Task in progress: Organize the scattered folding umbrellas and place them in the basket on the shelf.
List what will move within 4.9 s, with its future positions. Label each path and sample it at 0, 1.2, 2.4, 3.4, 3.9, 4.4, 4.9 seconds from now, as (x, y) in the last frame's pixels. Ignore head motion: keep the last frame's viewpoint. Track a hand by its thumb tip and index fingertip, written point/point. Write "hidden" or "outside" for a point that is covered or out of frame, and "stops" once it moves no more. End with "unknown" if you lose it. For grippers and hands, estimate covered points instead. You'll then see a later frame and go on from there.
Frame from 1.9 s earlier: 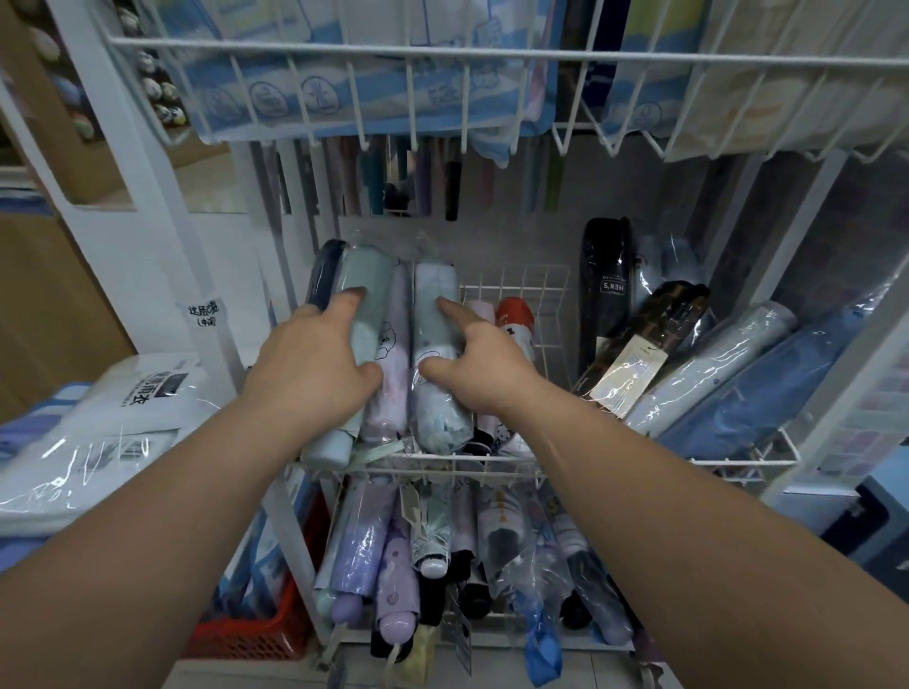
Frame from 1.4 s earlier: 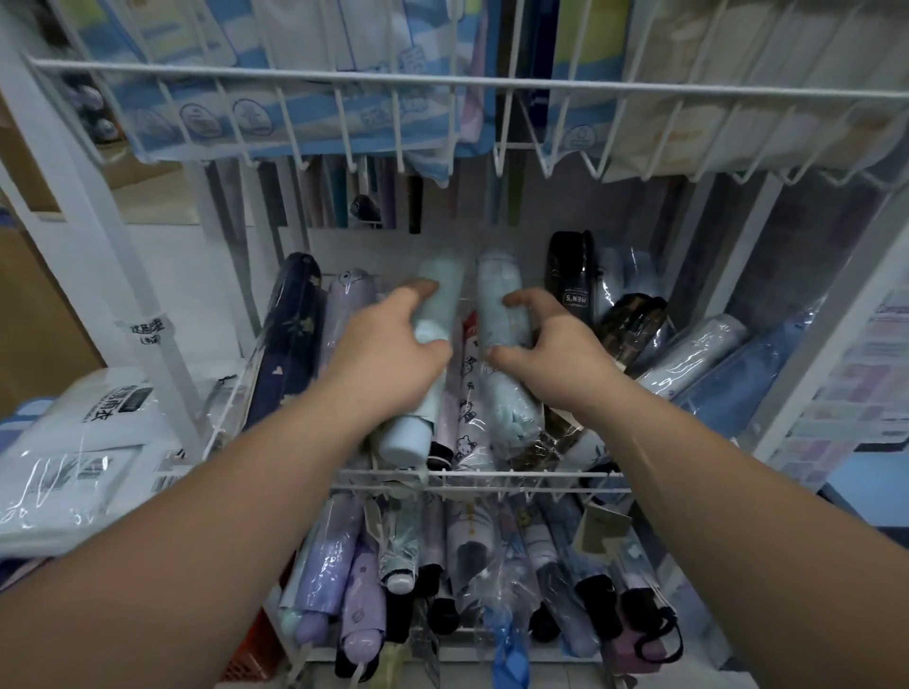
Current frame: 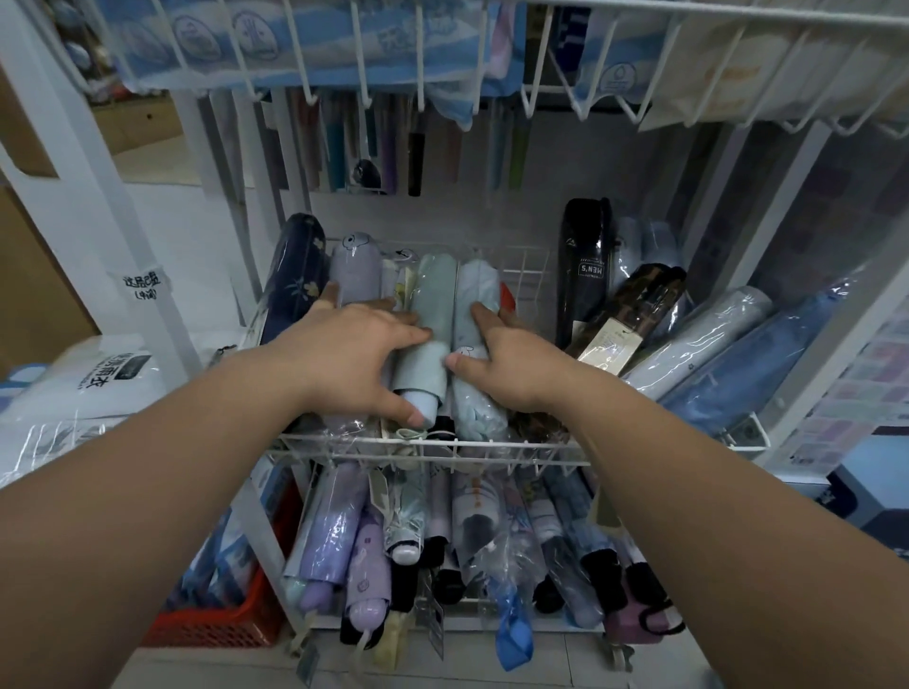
mint green folding umbrella: (426, 337) (436, 316) stops
pale aqua folding umbrella: (477, 345) (496, 332) stops
brown patterned folding umbrella: (622, 330) (626, 345) (542, 353) (546, 321) stops
navy floral folding umbrella: (291, 284) (291, 284) (291, 284) (291, 297) (365, 265) (451, 301) (394, 302)
lilac cartoon folding umbrella: (355, 277) (355, 277) (355, 277) (347, 335) (445, 304) (549, 338) (533, 344)
left hand: (427, 427)/(437, 324) (596, 384)/(592, 314) (566, 410)/(541, 346) (315, 359)/(301, 290) (360, 326)/(354, 251) (448, 345)/(453, 294) (398, 343)/(395, 298)
right hand: (447, 353)/(475, 299) (601, 354)/(641, 304) (560, 385)/(551, 340) (305, 353)/(328, 308) (430, 303)/(432, 252) (540, 350)/(532, 308) (519, 350)/(517, 314)

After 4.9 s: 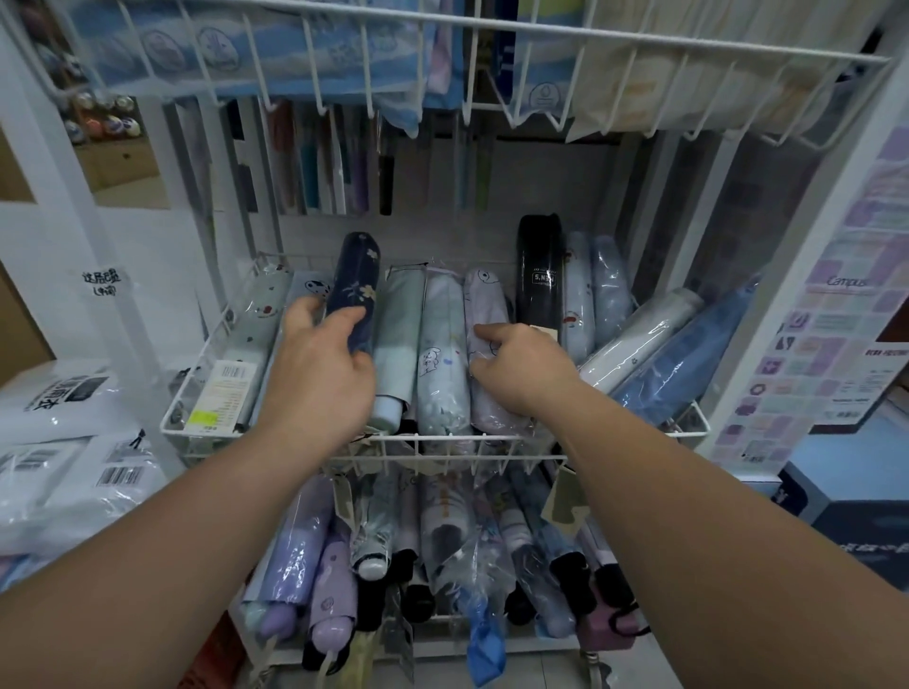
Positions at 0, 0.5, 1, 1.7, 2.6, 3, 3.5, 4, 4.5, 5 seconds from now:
navy floral folding umbrella: (351, 305) (368, 277) (329, 291) stops
lilac cartoon folding umbrella: (490, 348) (494, 387) stops
light grey folding umbrella with tag: (639, 341) (639, 341) (624, 353) (578, 331) (470, 313) (364, 338) (352, 390) (378, 288) stops
blue folding umbrella with black strap: (689, 358) (689, 358) (665, 351) (628, 336) (513, 315) (416, 338) (412, 350) (425, 281) stops
black folding umbrella: (538, 277) (538, 277) (538, 277) (538, 277) (538, 277) (538, 277) (538, 277) (547, 313) (537, 322) (538, 347)
grey-blue folding umbrella: (611, 288) (611, 288) (611, 288) (611, 288) (611, 288) (611, 288) (611, 288) (621, 295) (615, 295) (617, 316)
left hand: (356, 347)/(354, 305) (459, 358)/(435, 300) (626, 363)/(631, 316) (599, 347)/(594, 332) (488, 290)/(478, 254) (408, 299)/(378, 254) (442, 300)/(422, 251) (564, 318)/(561, 268) (564, 355)/(562, 281) (555, 382)/(555, 318)
right hand: (477, 355)/(476, 322) (513, 343)/(525, 317) (636, 399)/(664, 361) (631, 372)/(677, 322) (511, 290)/(530, 241) (415, 287)/(417, 269) (509, 311)/(504, 292) (610, 343)/(610, 303) (608, 362)/(597, 308) (624, 362)/(604, 330)

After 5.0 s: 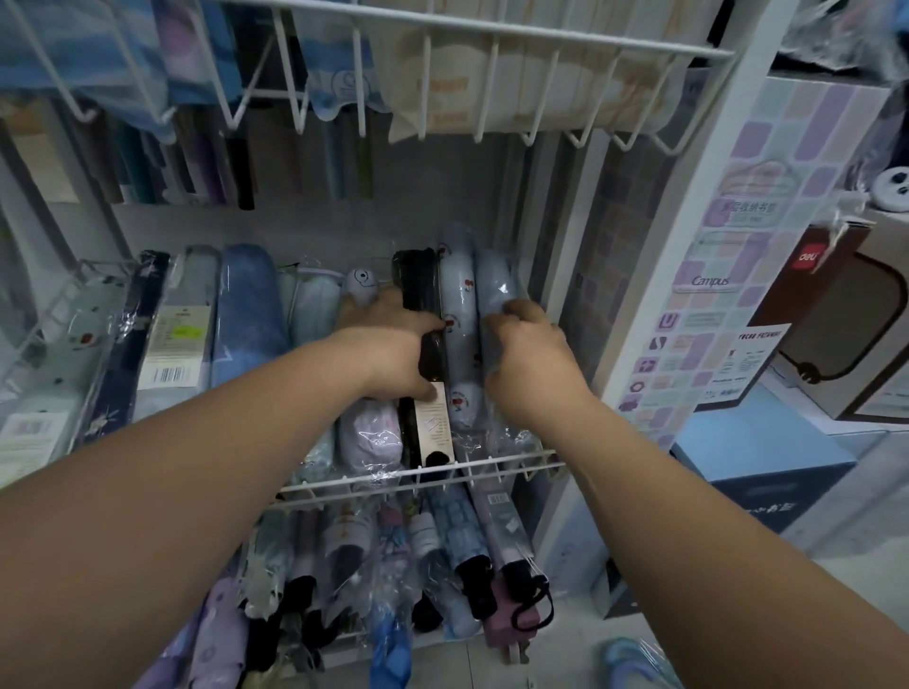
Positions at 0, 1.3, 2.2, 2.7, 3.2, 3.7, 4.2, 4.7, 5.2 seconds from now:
light grey folding umbrella with tag: (178, 337) (178, 337) (178, 337) (178, 337) (178, 337) (166, 378) (186, 365) stops
blue folding umbrella with black strap: (249, 320) (249, 320) (249, 320) (249, 320) (249, 320) (228, 373) (241, 375) (343, 331) (498, 358)
black folding umbrella: (422, 355) (422, 368) (424, 377) (421, 324) stops
pale blue cartoon-print folding umbrella: (459, 334) (453, 335) (453, 365) (458, 375) (454, 339) stops
grey-blue folding umbrella: (500, 320) (489, 342) (489, 342) (489, 342) (489, 342) (489, 342) (489, 342) hidden hidden
left hand: (438, 395)/(442, 321) (423, 390)/(427, 324) (427, 406)/(426, 324) (426, 406)/(425, 324) (415, 372)/(406, 305) (196, 354)/(201, 309) (223, 395)/(226, 330) (355, 373)/(333, 267) (504, 423)/(490, 326)
right hand: (508, 369)/(490, 333) (449, 316)/(465, 264) (438, 359)/(459, 312) (455, 380)/(451, 337) (457, 381)/(453, 336) (235, 341)/(258, 306) (221, 365)/(254, 298) (343, 313)/(359, 256) (490, 352)/(495, 322)

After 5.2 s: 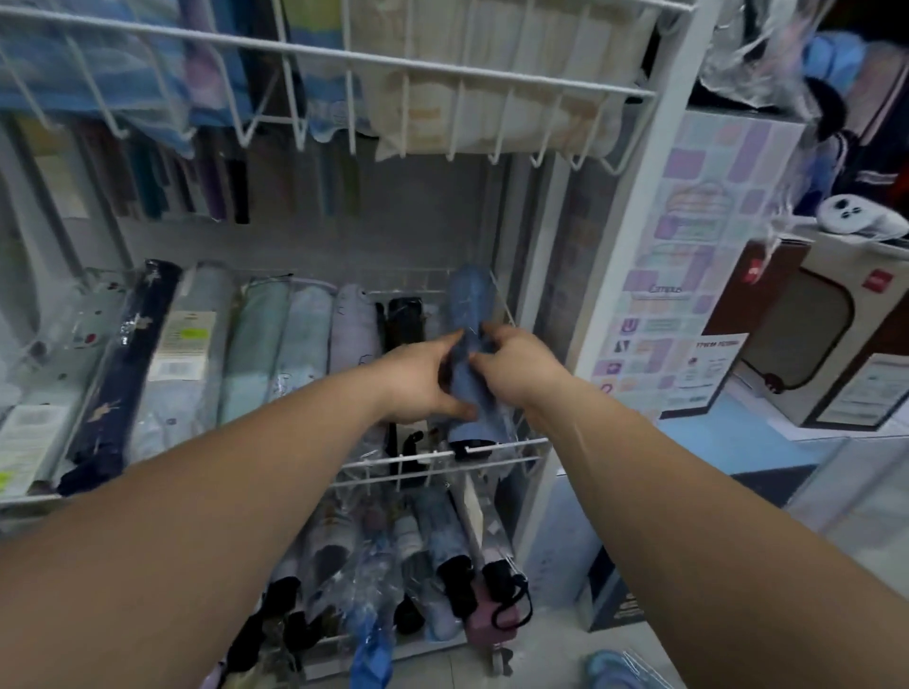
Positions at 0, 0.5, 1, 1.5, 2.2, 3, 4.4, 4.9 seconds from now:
light grey folding umbrella with tag: (185, 362) (185, 362) (185, 362) (185, 362) (185, 362) (185, 362) (169, 373) (255, 314)
blue folding umbrella with black strap: (473, 358) (482, 353) (481, 362) (486, 359) (488, 363) (495, 369) (466, 340) (466, 340)
left hand: (480, 419)/(469, 332) (491, 410)/(493, 332) (473, 421)/(489, 363) (473, 426)/(492, 418) (491, 386)/(493, 345) (510, 410)/(501, 329) (154, 382)/(161, 363) (262, 338)/(256, 278)
right hand: (467, 354)/(473, 328) (496, 362)/(486, 323) (503, 380)/(481, 354) (521, 391)/(509, 402) (522, 410)/(499, 399) (565, 421)/(562, 377) (160, 361)/(199, 316) (270, 301)/(286, 256)

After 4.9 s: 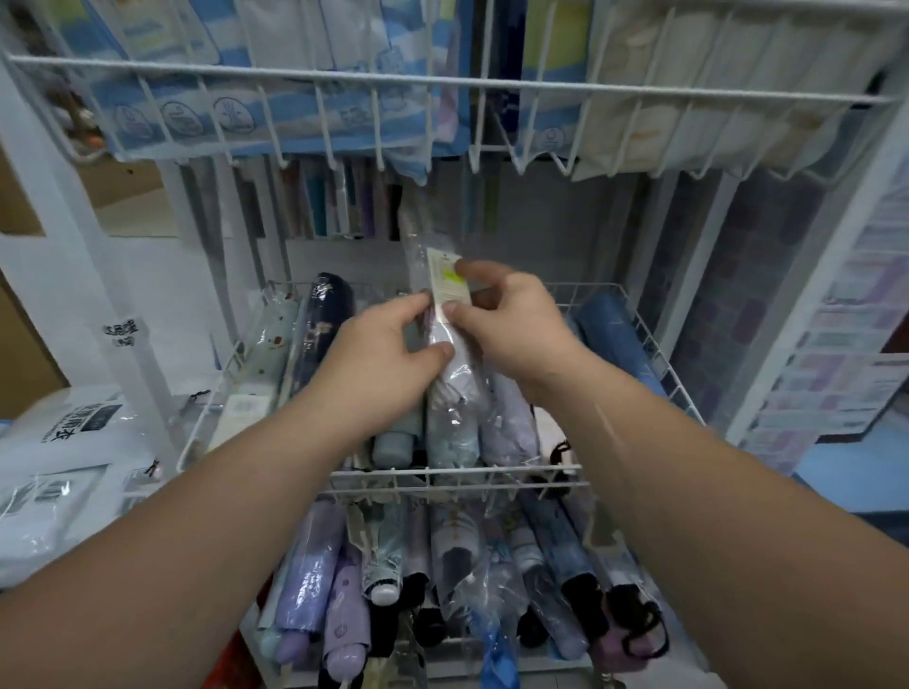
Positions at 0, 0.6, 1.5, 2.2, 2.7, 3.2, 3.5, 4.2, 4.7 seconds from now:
navy floral folding umbrella: (321, 330) (321, 330) (321, 330) (318, 371) (321, 367) (452, 305) (558, 345) (553, 385) (553, 385)
light grey folding umbrella with tag: (446, 320) (606, 381) (605, 378) (589, 378) stops
left hand: (450, 342)/(440, 288) (610, 403)/(587, 346) (606, 405)/(579, 339) (318, 382)/(309, 347) (341, 413)/(323, 338) (487, 388)/(442, 281) (586, 402)/(541, 309) (558, 410)/(540, 345) (538, 436)/(524, 363)
right hand: (448, 309)/(455, 269) (605, 376)/(601, 361) (602, 381)/(593, 357) (342, 358)/(348, 332) (327, 381)/(338, 337) (452, 317)/(456, 263) (557, 345)/(556, 305) (549, 393)/(548, 341) (539, 391)/(537, 343)

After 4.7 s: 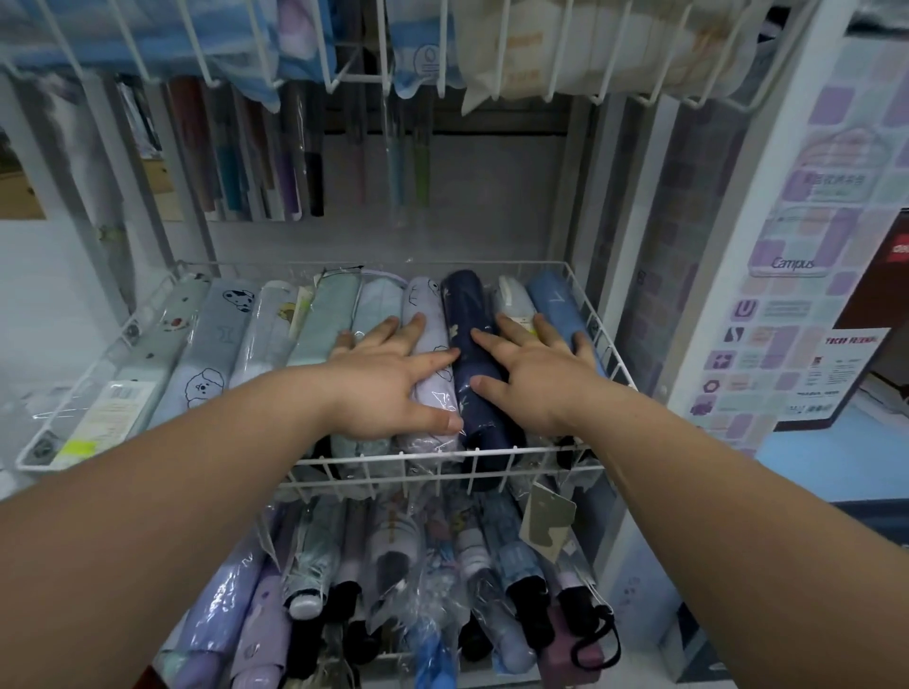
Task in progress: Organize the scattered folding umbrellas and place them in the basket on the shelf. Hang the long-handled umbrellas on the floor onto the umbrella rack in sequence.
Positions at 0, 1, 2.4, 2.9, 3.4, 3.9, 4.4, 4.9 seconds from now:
left hand: (462, 421)/(456, 344) (611, 634)/(602, 517) outside outside outside unknown
right hand: (469, 373)/(472, 322) (681, 612)/(668, 542) outside outside outside unknown

